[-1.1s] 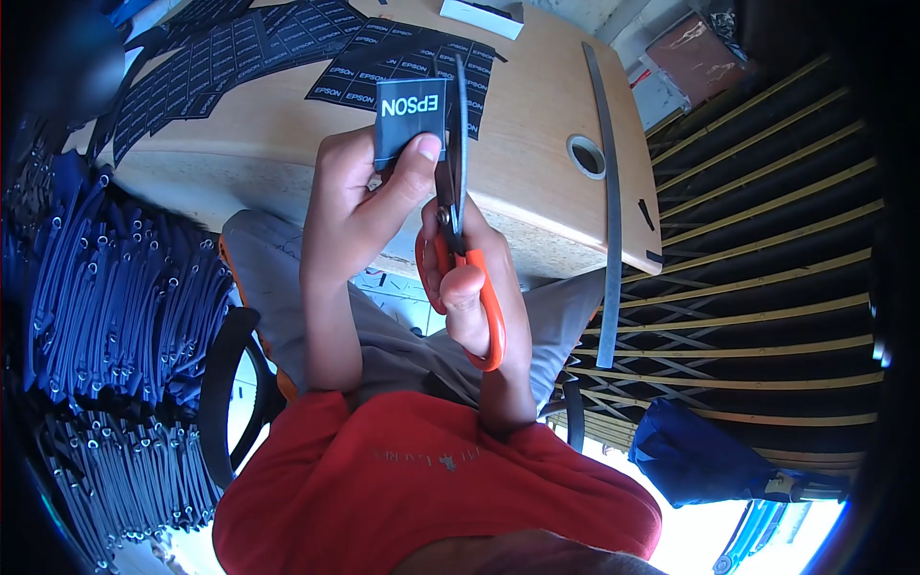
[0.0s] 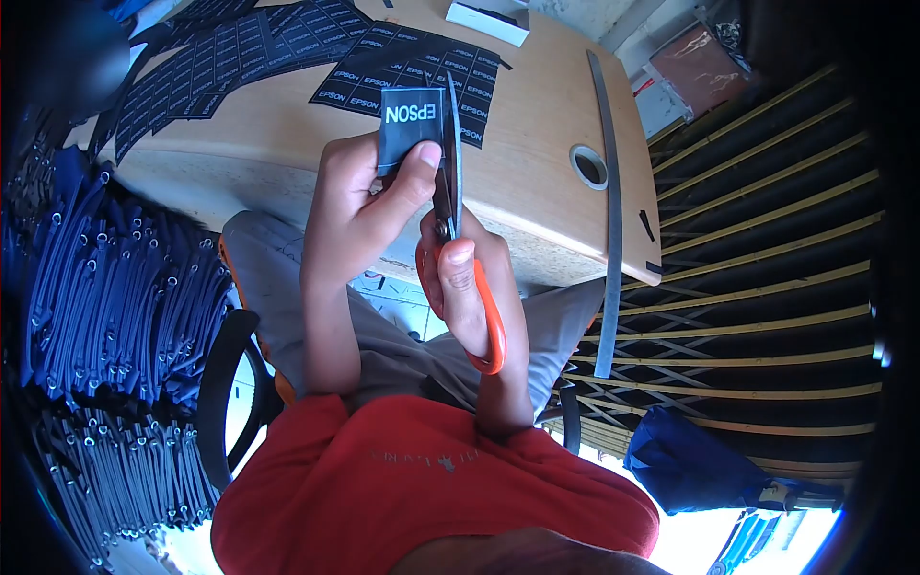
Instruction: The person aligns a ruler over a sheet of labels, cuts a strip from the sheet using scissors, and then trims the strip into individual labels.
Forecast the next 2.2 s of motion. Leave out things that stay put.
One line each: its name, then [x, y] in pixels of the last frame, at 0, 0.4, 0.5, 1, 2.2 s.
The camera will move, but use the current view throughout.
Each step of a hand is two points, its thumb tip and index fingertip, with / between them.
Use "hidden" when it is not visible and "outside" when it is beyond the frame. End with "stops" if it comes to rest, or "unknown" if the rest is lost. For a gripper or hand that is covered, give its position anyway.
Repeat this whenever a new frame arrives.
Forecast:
orange-handled scissors: [453, 233] [461, 232] [461, 233] [461, 232] [546, 233]
black Epson label piece: [411, 125] [420, 131] [421, 132] [418, 134] [483, 230]
left hand: [434, 150]/[424, 183] [445, 159]/[436, 185] [447, 162]/[437, 185] [446, 165]/[435, 190] [483, 268]/[459, 266]
right hand: [456, 243]/[430, 252] [474, 229]/[434, 259] [475, 229]/[434, 260] [469, 229]/[435, 263] [512, 230]/[505, 224]

